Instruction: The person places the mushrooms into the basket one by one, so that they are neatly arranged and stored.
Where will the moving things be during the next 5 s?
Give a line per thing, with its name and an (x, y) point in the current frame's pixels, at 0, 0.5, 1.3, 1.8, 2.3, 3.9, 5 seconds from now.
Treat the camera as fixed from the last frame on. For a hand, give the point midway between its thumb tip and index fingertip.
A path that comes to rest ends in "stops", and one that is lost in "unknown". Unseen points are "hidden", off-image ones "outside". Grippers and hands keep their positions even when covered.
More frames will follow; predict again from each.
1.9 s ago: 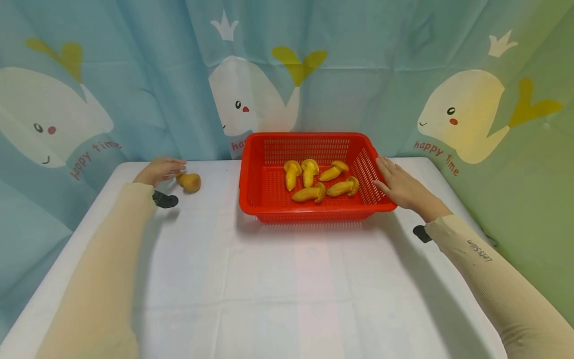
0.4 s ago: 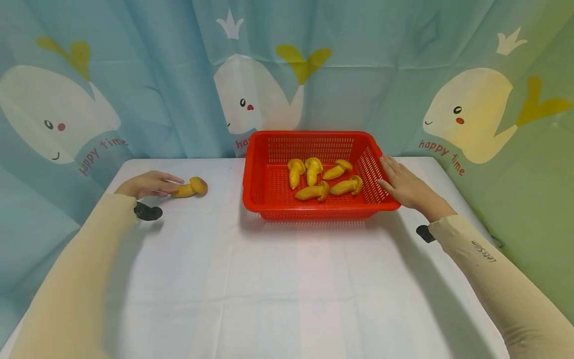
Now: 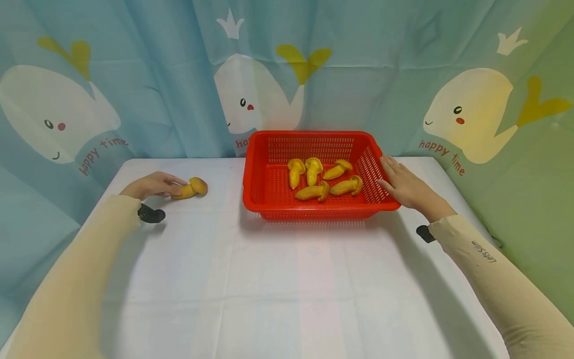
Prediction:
yellow mushroom: (190, 188) (191, 191) (192, 189) (192, 188) (192, 192) (188, 160) (216, 133)
left hand: (183, 189) (183, 195) (181, 192) (182, 191) (185, 196) (184, 166) (211, 137)

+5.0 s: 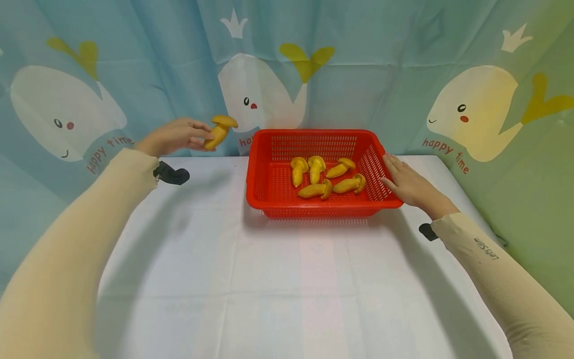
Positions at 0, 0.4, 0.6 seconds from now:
yellow mushroom: (220, 132) (241, 129) (252, 132)
left hand: (215, 136) (235, 134) (244, 136)

